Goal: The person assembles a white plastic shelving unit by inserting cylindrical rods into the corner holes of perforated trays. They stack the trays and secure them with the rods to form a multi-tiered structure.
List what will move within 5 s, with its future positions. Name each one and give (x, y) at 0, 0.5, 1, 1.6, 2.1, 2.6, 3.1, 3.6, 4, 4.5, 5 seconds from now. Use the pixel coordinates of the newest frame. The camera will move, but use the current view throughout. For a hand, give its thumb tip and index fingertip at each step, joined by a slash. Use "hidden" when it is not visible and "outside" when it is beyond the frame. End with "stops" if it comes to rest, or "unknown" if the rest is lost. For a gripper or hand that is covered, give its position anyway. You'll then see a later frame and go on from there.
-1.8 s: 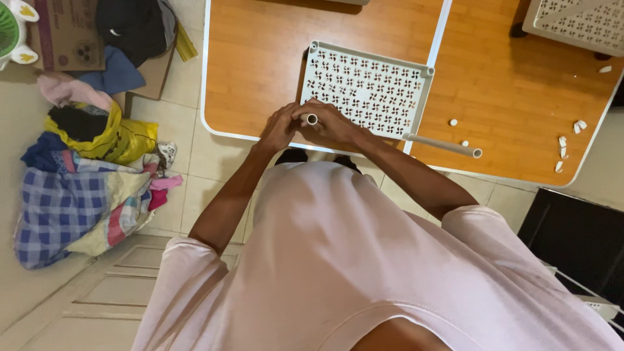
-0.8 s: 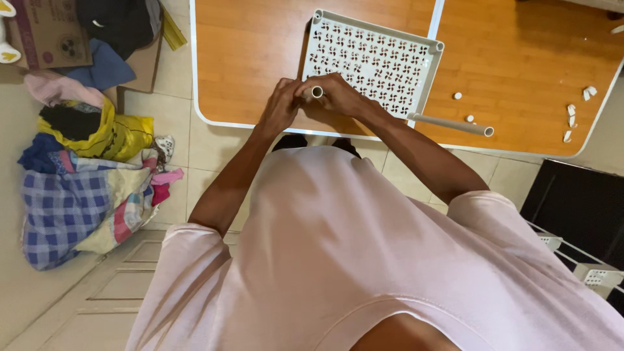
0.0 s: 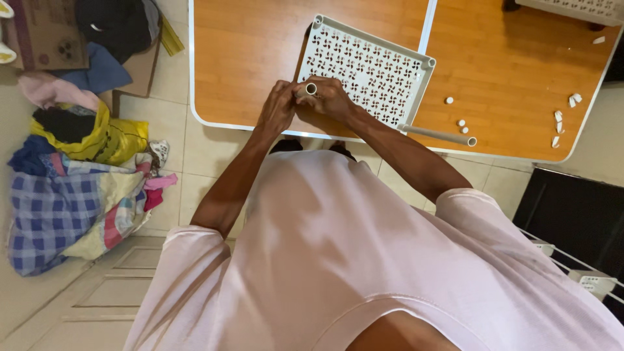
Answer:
white perforated tray with wheels: (362, 79) (365, 77) (376, 76) stops
white plastic rod: (305, 91) (308, 85) (326, 99) stops
white plastic rod: hidden hidden outside outside outside outside outside outside (352, 5) stops
left hand: (294, 97)/(302, 86) (291, 93)/(304, 74) (291, 27)/outside outside outside outside (333, 36)/outside (327, 42)/(329, 30) (326, 41)/(328, 29) stops
right hand: (303, 96)/(298, 91) (312, 94)/(301, 72) (338, 33)/(335, 4) outside outside outside (348, 5)/outside (337, 29)/(338, 14) (333, 36)/(331, 24) stops

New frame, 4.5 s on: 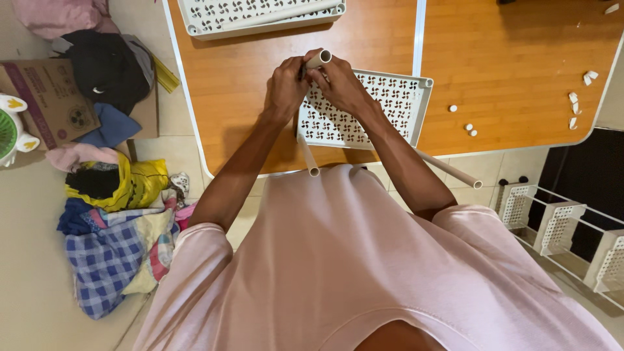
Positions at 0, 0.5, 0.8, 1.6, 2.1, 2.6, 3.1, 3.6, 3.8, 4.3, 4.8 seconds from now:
white perforated tray with wheels: (362, 109) (363, 108) (362, 107) (364, 109) (360, 118) (360, 120) (362, 117) (361, 116) (364, 117) (358, 123) (361, 115)
white plastic rod: (316, 61) (320, 61) (316, 63) (311, 66) (317, 61) (315, 76) (307, 72) (309, 78) stops
left hand: (308, 73)/(306, 62) (308, 78)/(306, 63) (309, 77)/(307, 62) (307, 83)/(307, 73) (310, 86)/(305, 72) (308, 87)/(305, 75) (303, 84)/(300, 75) (304, 85)/(303, 73) (308, 86)/(306, 77) (305, 93)/(304, 82) (302, 92)/(303, 82)
right hand: (309, 71)/(306, 60) (312, 71)/(307, 61) (310, 69)/(306, 63) (306, 77)/(297, 64) (310, 74)/(307, 68) (312, 84)/(299, 74) (303, 80)/(301, 71) (307, 85)/(299, 72) (308, 83)/(301, 76) (307, 83)/(301, 76) (303, 86)/(296, 72)

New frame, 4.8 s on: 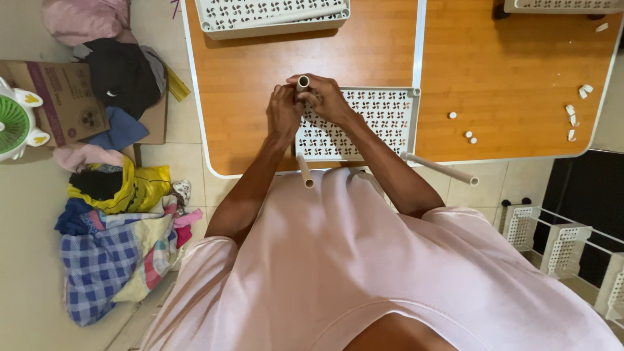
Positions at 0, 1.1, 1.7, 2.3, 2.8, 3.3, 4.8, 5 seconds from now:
white plastic rod: (302, 87) (289, 82) stops
white plastic rod: (293, 17) (293, 17) (293, 17) (277, 9) (286, 9) outside (499, 59) (462, 69)
left hand: (299, 100)/(300, 91) (273, 76)/(272, 49) (271, 33)/(258, 4) (269, 31)/(262, 12) (262, 28)/(267, 17) outside (411, 93)/(407, 59) (391, 92)/(392, 70)
right hand: (299, 94)/(292, 81) (323, 72)/(318, 44) (312, 30)/(303, 4) (311, 25)/(294, 10) (312, 23)/(295, 10) (309, 23)/(304, 5) (446, 73)/(446, 59) (426, 80)/(426, 67)

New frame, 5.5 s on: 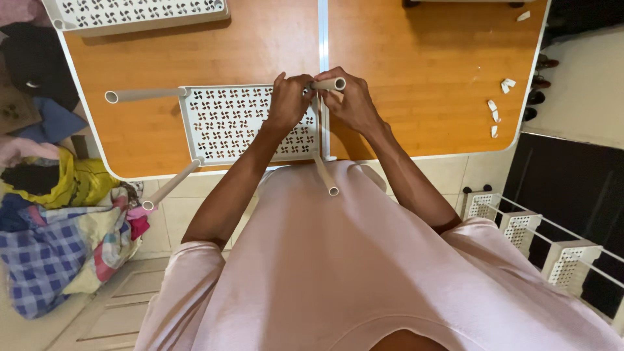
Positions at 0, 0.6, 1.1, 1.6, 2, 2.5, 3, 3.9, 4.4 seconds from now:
white plastic rod: (327, 85) (319, 95) (310, 96) (323, 100) (323, 97) (324, 107) (324, 94) (329, 70) (331, 75)
left hand: (311, 92)/(312, 87) (317, 92)/(317, 86) (316, 98)/(316, 87) (317, 99)/(316, 87) (317, 101)/(314, 87) (314, 99)/(316, 90) (311, 98)/(313, 88) (314, 86)/(317, 76) (295, 96)/(282, 63)
right hand: (324, 90)/(319, 78) (321, 104)/(313, 84) (316, 96)/(312, 84) (317, 102)/(317, 89) (315, 98)/(314, 90) (316, 103)/(312, 91) (319, 92)/(314, 87) (315, 82)/(318, 70) (327, 84)/(322, 64)

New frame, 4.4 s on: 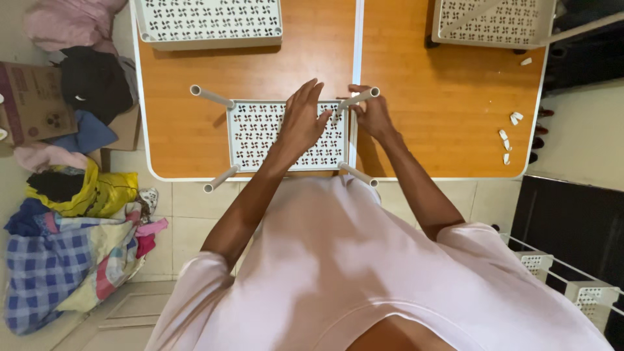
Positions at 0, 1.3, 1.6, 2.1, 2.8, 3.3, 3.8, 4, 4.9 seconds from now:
white perforated tray: (210, 17) (210, 17) (210, 17) outside outside (225, 2) (301, 89) (318, 104) (308, 120)
left hand: (329, 113)/(320, 84) (183, 48)/(154, 12) (178, 53)/(166, 18) (164, 49)/(163, 35) (141, 38)/(143, 28) (151, 74)/(102, 25) (232, 158)/(199, 135) (251, 172)/(224, 156) (248, 185)/(227, 171)
right hand: (353, 106)/(350, 88) (236, 56)/(247, 15) (254, 59)/(249, 28) (261, 46)/(248, 34) (257, 34)/(241, 29) (305, 84)/(285, 75) (375, 162)/(364, 161) (387, 172)/(376, 171) (374, 170)/(369, 173)

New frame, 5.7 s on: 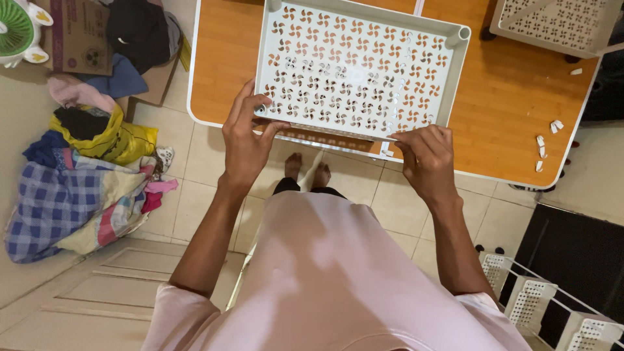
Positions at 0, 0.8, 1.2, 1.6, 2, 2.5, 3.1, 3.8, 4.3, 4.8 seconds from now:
white perforated tray: (358, 74) (358, 74) (356, 72) (344, 70) (336, 68) (332, 71) (337, 73) (339, 71) (339, 78) (339, 77)
left hand: (281, 121)/(268, 99) (267, 121)/(273, 98) (263, 119)/(273, 93) (259, 118)/(249, 73) (253, 117)/(247, 77) (254, 115)/(247, 80) (262, 119)/(270, 107) (264, 117)/(269, 111) (263, 117)/(269, 110) (261, 120)/(268, 100)
right hand: (399, 140)/(397, 137) (401, 140)/(398, 136) (335, 135)/(337, 118) (261, 122)/(251, 96) (250, 118)/(249, 100) (247, 118)/(248, 104) (249, 119)/(247, 105) (248, 120)/(248, 107) (258, 124)/(248, 105) (255, 122)/(253, 104)

